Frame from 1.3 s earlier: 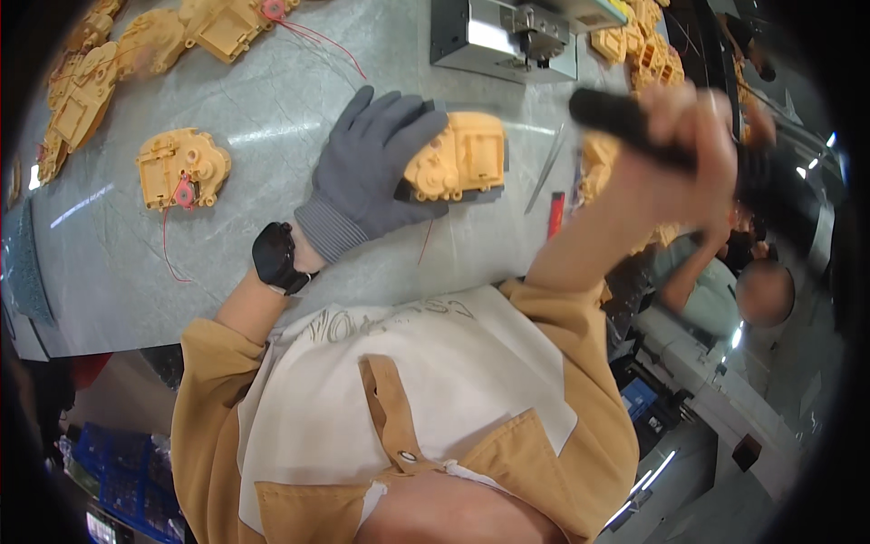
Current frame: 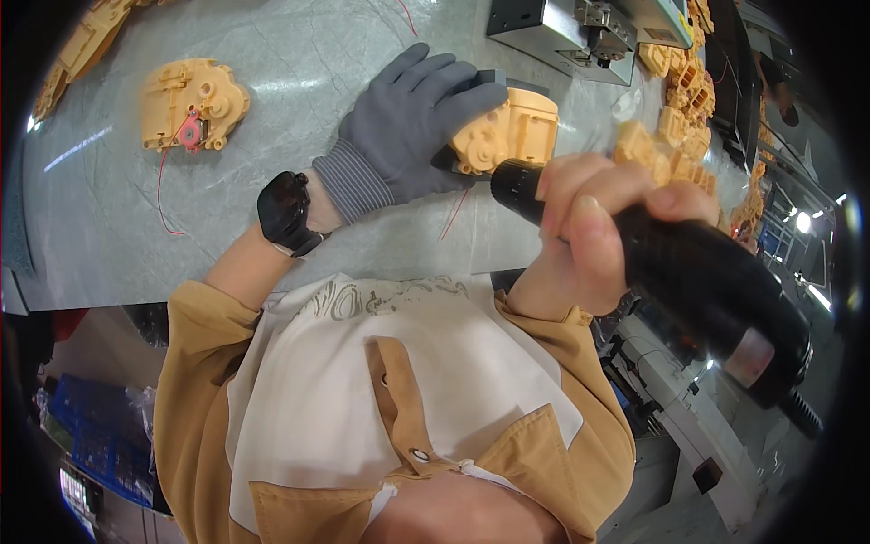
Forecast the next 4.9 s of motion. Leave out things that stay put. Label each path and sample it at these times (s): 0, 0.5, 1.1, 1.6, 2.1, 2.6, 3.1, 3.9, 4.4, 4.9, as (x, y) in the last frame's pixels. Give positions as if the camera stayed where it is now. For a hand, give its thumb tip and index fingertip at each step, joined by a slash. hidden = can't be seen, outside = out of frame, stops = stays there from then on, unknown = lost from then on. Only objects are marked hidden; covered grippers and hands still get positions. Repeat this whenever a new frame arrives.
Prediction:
black electric screwdriver: (659, 265) (672, 264) (745, 178) (715, 158) (689, 120) (707, 272) (676, 244) (652, 247) (646, 236) (644, 231)
yellow plastic gearbox housing: (503, 132) (503, 130) (500, 132) (504, 132) (502, 136) (505, 123) (174, 322) hidden hidden hidden
yellow plastic gearbox housing: (193, 105) (193, 105) (193, 105) (193, 105) (193, 105) (193, 105) (193, 105) (391, 105) (513, 141) (509, 153)
left hand: (461, 169)/(502, 87) (461, 168)/(499, 85) (458, 172)/(492, 82) (462, 173)/(493, 78) (466, 177)/(491, 83) (509, 143)/(479, 70) (186, 330)/(176, 319) (339, 82)/(343, 28) (500, 154)/(517, 106) (480, 194)/(544, 133)
right hand: (590, 224)/(677, 183) (626, 235)/(707, 203) (725, 129)/(761, 102) (645, 96)/(707, 65) (609, 65)/(685, 42) (735, 284)/(766, 271) (700, 248)/(723, 226) (658, 227)/(680, 210) (645, 211)/(665, 199) (642, 204)/(661, 197)

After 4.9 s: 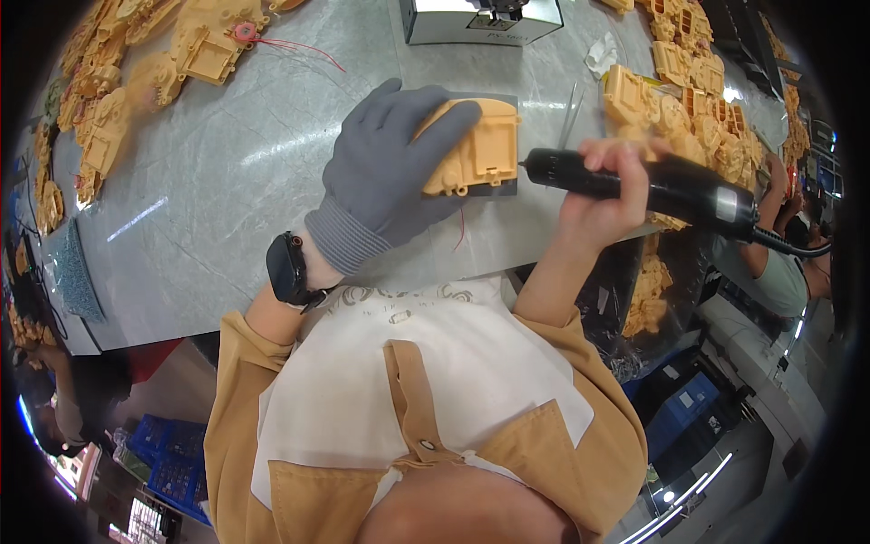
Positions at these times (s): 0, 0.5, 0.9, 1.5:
black electric screwdriver: (643, 185) (702, 194) outside (657, 160)
yellow plastic gearbox housing: (465, 146) (467, 142) (434, 135) (438, 132)
gray assembly fixture: (476, 152) (476, 152) (451, 130) (451, 128)
left hand: (451, 194)/(475, 113) (468, 187)/(495, 116) (437, 187)/(431, 91) (441, 182)/(423, 89)
right hand: (627, 153)/(654, 138) (713, 161)/(732, 136) unknown

